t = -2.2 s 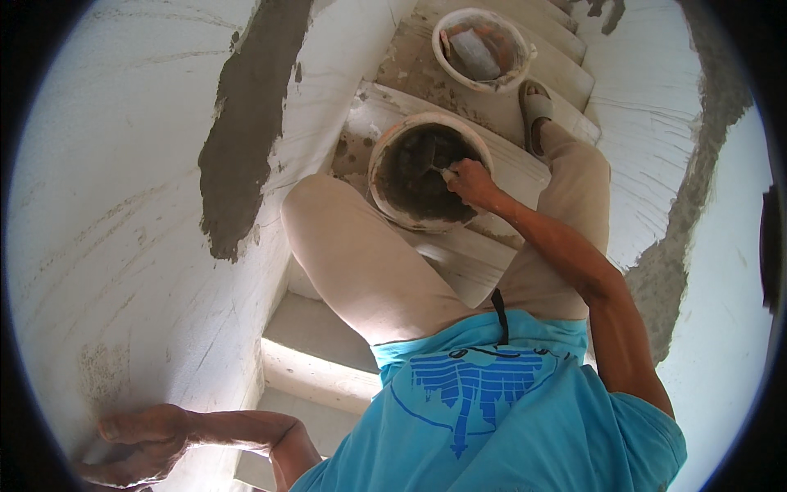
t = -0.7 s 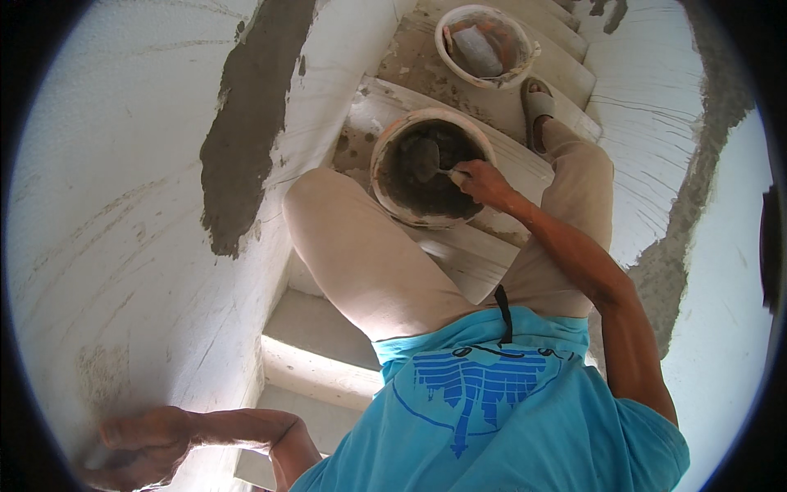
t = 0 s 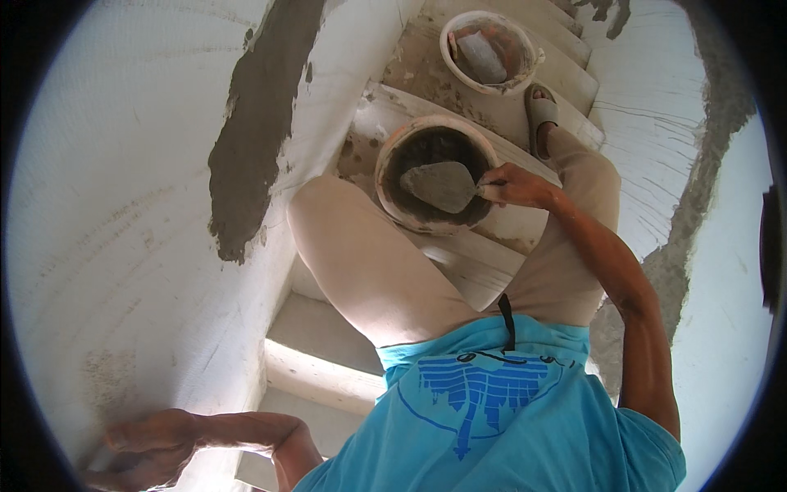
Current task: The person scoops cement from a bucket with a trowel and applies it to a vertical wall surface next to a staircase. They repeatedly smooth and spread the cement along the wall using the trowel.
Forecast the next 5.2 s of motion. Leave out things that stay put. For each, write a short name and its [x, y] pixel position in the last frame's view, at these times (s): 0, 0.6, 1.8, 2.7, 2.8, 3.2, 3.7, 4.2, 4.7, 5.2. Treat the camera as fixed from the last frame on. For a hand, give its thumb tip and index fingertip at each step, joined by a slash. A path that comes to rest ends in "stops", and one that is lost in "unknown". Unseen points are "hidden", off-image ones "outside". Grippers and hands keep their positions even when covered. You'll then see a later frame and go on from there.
metal trowel with wooden handle: [453, 187] [461, 156] outside outside outside outside outside outside outside outside
right hand: [498, 198]/[483, 192] [504, 177]/[477, 163] outside outside [412, 4]/outside outside outside outside outside outside

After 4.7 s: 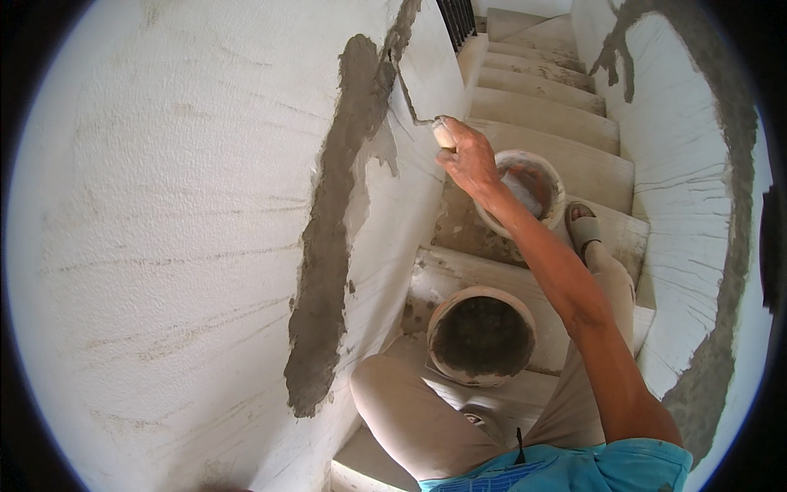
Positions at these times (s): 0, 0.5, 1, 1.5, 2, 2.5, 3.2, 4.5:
metal trowel with wooden handle: [412, 108] [417, 83] [415, 90] [412, 103] [414, 88] [410, 89] [408, 118] [405, 91]
right hand: [448, 150]/[444, 125] [451, 123]/[447, 100] [452, 128]/[443, 99] [451, 141]/[440, 114] [452, 128]/[443, 99] [440, 137]/[441, 103] [438, 171]/[438, 133] [424, 140]/[429, 109]

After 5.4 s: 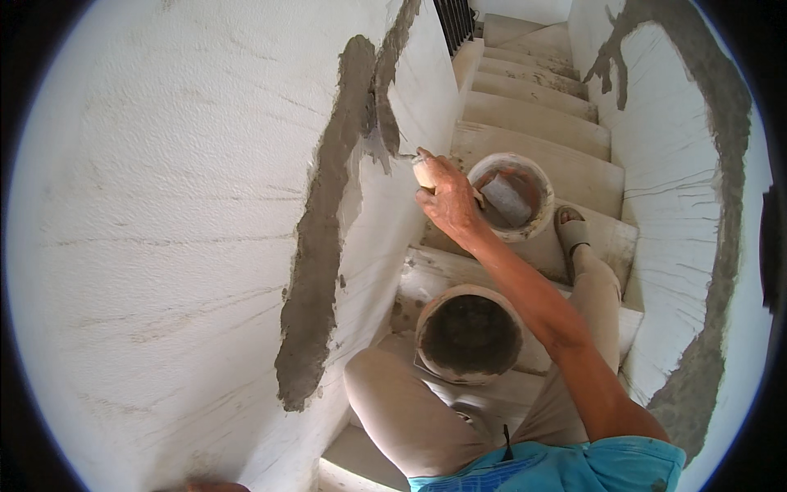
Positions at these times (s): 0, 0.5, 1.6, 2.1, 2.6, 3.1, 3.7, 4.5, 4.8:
metal trowel with wooden handle: [392, 139] [391, 127] [402, 124] [402, 129] [403, 120] [407, 122] [416, 113] [411, 89] [403, 135]
right hand: [427, 188]/[424, 148] [424, 174]/[420, 138] [433, 164]/[431, 133] [440, 170]/[433, 135] [441, 158]/[435, 127] [449, 161]/[439, 127] [460, 148]/[445, 115] [449, 136]/[442, 101] [447, 175]/[437, 140]

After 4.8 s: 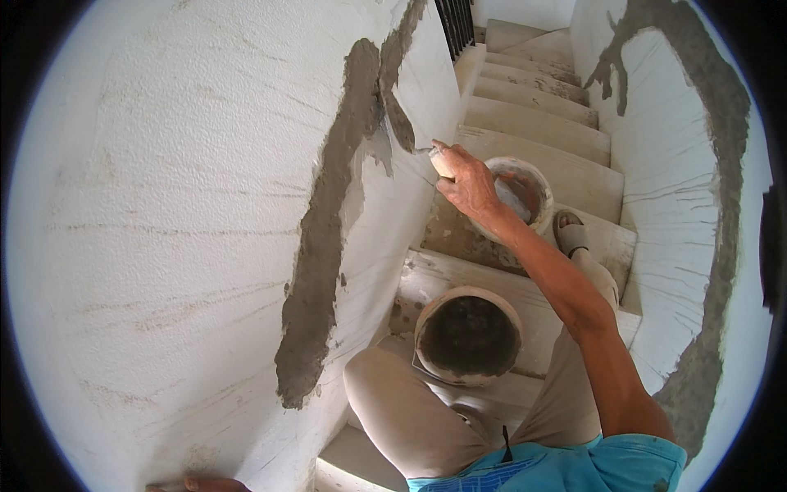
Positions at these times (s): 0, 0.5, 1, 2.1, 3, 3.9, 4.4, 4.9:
metal trowel with wooden handle: [405, 137] [397, 148] [399, 188] [466, 332] [464, 344] [472, 242] [430, 128] [386, 132]
right hand: [447, 177]/[438, 142] [432, 197]/[427, 159] [436, 235]/[432, 197] [490, 347]/[490, 339] [503, 353]/[493, 348] [504, 277]/[487, 259] [461, 182]/[455, 154] [409, 189]/[414, 148]

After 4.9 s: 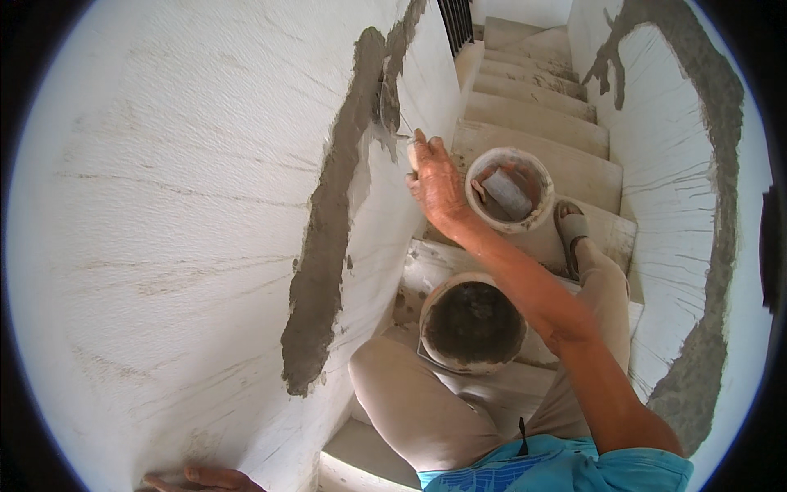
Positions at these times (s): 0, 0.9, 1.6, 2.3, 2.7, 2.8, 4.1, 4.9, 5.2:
metal trowel with wooden handle: [392, 119] [402, 121] [407, 97] [411, 94] [412, 127] [416, 122] [417, 126] [404, 126] [407, 89]
right hand: [415, 175]/[420, 134] [437, 165]/[429, 130] [434, 138]/[434, 109] [436, 141]/[438, 108] [440, 172]/[438, 139] [441, 168]/[439, 136] [443, 170]/[438, 141] [435, 166]/[434, 134] [433, 135]/[431, 104]

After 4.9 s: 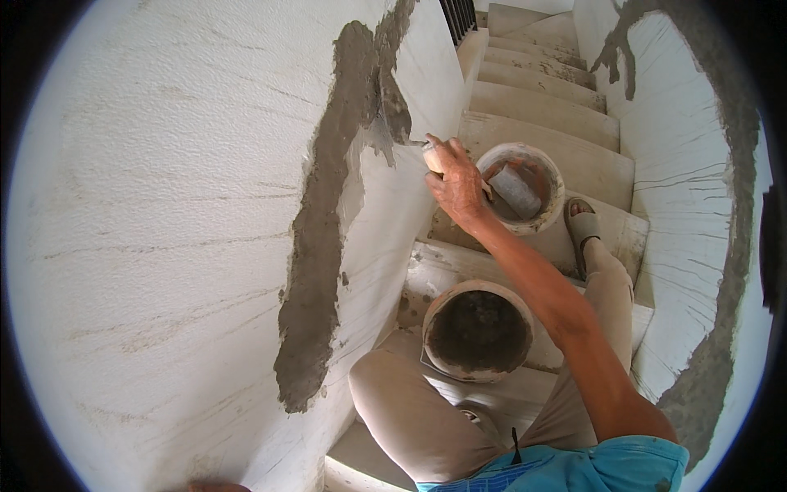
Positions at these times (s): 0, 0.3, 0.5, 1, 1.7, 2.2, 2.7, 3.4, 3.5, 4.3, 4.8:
metal trowel with wooden handle: [400, 127] [402, 86] [395, 111] [392, 112] [385, 154] [405, 86] [405, 119] [400, 86] [401, 90] [404, 93] [409, 86]
right hand: [435, 169]/[433, 135] [432, 135]/[429, 102] [431, 155]/[425, 121] [429, 158]/[423, 125] [432, 188]/[420, 155] [432, 131]/[431, 100] [438, 163]/[434, 128] [424, 133]/[426, 99] [424, 137]/[428, 103] [432, 140]/[431, 106] [432, 130]/[432, 101]

